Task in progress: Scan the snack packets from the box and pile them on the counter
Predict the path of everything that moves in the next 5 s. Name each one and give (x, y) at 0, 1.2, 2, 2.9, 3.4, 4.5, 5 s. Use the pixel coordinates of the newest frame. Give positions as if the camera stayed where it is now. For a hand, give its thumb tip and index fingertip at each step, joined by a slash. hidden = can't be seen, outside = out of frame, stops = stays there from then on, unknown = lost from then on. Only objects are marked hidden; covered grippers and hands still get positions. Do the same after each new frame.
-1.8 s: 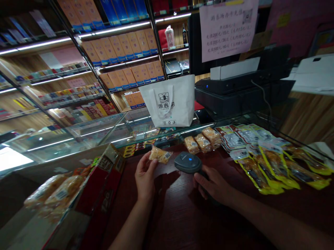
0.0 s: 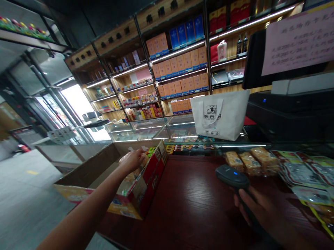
gray handheld barcode scanner: (237, 185) (257, 165) (242, 173) (237, 179) (239, 182) (238, 177) (270, 164)
clear-wrapped golden snack packet: (234, 160) hidden (225, 168) (205, 156) (162, 144) hidden hidden
clear-wrapped golden snack packet: hidden hidden hidden (235, 159) (235, 159) (235, 159) (238, 149)
right hand: (236, 188)/(236, 203) (258, 167)/(248, 174) (236, 179)/(238, 180) (238, 184)/(239, 196) (238, 187)/(238, 200) (237, 180)/(236, 189) (269, 170)/(258, 176)

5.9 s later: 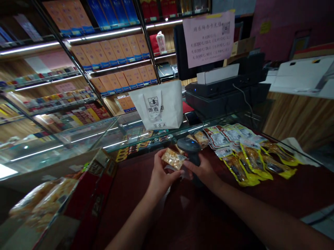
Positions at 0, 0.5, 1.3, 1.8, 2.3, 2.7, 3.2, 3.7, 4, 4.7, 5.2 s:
gray handheld barcode scanner: (191, 151) (188, 155) (182, 162) (184, 165) (184, 166) (185, 165) (190, 153) (194, 149) (192, 149) (186, 157) (181, 165)
clear-wrapped golden snack packet: (173, 159) (161, 155) (152, 154) (131, 154) (40, 187) (52, 190) hidden hidden hidden hidden hidden
clear-wrapped golden snack packet: hidden hidden (180, 148) (180, 148) (180, 148) (180, 148) (181, 148) (182, 148) (176, 155) (154, 156) (152, 157)
left hand: (182, 172)/(167, 152) (156, 157)/(152, 152) (146, 156)/(142, 151) (122, 156)/(118, 149) (40, 170)/(34, 173) (49, 171)/(36, 176) unknown
right hand: (182, 161)/(185, 157) (183, 161)/(184, 162) (183, 167)/(183, 174) (183, 169)/(185, 180) (182, 171)/(185, 181) (183, 170)/(184, 178) (188, 156)/(186, 161) (192, 151)/(191, 160) (186, 154)/(188, 157) (182, 164)/(185, 169) (180, 170)/(184, 177)

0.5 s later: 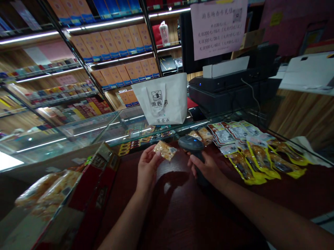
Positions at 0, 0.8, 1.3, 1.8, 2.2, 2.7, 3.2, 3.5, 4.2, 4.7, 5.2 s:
gray handheld barcode scanner: (194, 150) (188, 158) (189, 161) (189, 162) (190, 160) (195, 148) (200, 144) (198, 145) (190, 153) (185, 161) (185, 161)
clear-wrapped golden snack packet: (165, 150) (156, 148) (135, 148) (44, 178) (56, 181) hidden hidden hidden hidden hidden hidden
clear-wrapped golden snack packet: hidden (184, 144) (184, 144) (184, 144) (184, 144) (185, 143) (186, 143) (180, 150) (158, 151) stops
left hand: (160, 151)/(156, 146) (150, 151)/(146, 145) (126, 150)/(122, 142) (44, 161)/(38, 164) (53, 162)/(41, 167) unknown
right hand: (189, 156)/(189, 157) (188, 163)/(188, 170) (188, 165)/(190, 175) (187, 166)/(189, 176) (188, 165)/(188, 173) (194, 152)/(191, 157) (198, 146)/(196, 156) (191, 150)/(193, 152) (187, 159)/(190, 164) (185, 166)/(189, 173) (186, 166)/(190, 175)

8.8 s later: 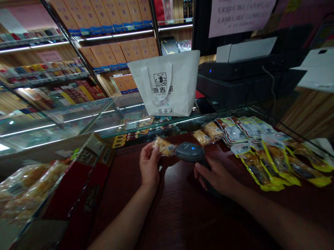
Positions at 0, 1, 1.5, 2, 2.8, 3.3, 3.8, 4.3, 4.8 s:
gray handheld barcode scanner: (194, 158) (198, 161) (198, 162) (198, 162) (196, 160) (210, 144) (210, 142) (198, 149) (197, 155)
clear-wrapped golden snack packet: (164, 146) (120, 154) outside outside hidden hidden hidden hidden hidden
clear-wrapped golden snack packet: (202, 138) (202, 138) (202, 138) (202, 138) (202, 138) (194, 144) (186, 151) (176, 159) (159, 151)
left hand: (159, 147)/(154, 144) (125, 147)/(120, 141) outside outside outside (193, 151)/(194, 143) unknown
right hand: (194, 163)/(196, 171) (196, 165)/(197, 172) (196, 166)/(194, 171) (197, 165)/(195, 172) (195, 164)/(194, 171) (210, 149)/(204, 157) (209, 148)/(204, 156) (191, 164)/(192, 157) (195, 163)/(195, 167)

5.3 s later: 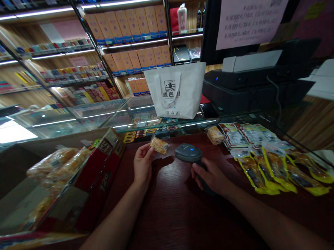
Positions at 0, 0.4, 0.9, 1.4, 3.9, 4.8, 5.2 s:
gray handheld barcode scanner: (192, 159) (193, 159) (194, 161) (196, 160) (206, 143) (194, 153) (193, 153)
clear-wrapped golden snack packet: (159, 146) (160, 146) (160, 148) (25, 155) hidden hidden hidden
clear-wrapped golden snack packet: (215, 134) (215, 134) (215, 134) (215, 134) (181, 140) (164, 145) (165, 145)
left hand: (154, 147)/(150, 145) (154, 148)/(149, 146) (153, 151)/(150, 147) (4, 156)/(0, 146) (191, 144)/(179, 134) (159, 146)/(156, 143) (160, 146)/(156, 143)
right hand: (191, 164)/(194, 172) (192, 165)/(194, 173) (193, 167)/(194, 175) (195, 165)/(194, 172) (203, 148)/(201, 153) (194, 157)/(196, 166) (193, 159)/(195, 167)

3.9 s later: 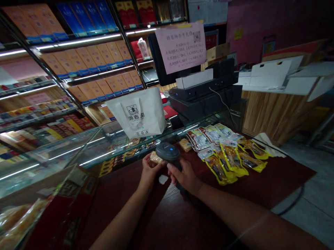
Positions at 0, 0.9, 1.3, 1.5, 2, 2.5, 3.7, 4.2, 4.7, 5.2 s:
gray handheld barcode scanner: (171, 158) (163, 170) (163, 170) (164, 170) (168, 173) (167, 175) (169, 161) (169, 159) (170, 159) (169, 164)
clear-wrapped golden snack packet: (157, 158) (139, 169) (139, 169) (139, 169) (115, 172) outside hidden hidden hidden hidden
clear-wrapped golden snack packet: (185, 144) (185, 144) (185, 144) (185, 144) (185, 144) (185, 144) (185, 144) (185, 144) (162, 163) (140, 172)
left hand: (163, 161)/(152, 154) (132, 172)/(130, 169) (133, 172)/(130, 170) (133, 172)/(131, 169) (105, 182)/(103, 175) outside (139, 183)/(140, 178) unknown
right hand: (167, 164)/(169, 168) (162, 175)/(168, 182) (162, 176)/(168, 183) (162, 176)/(168, 183) (166, 177)/(171, 185) (165, 179)/(170, 187) (166, 167)/(168, 174) (166, 168)/(168, 173) (166, 167)/(169, 170) (164, 172)/(166, 172)

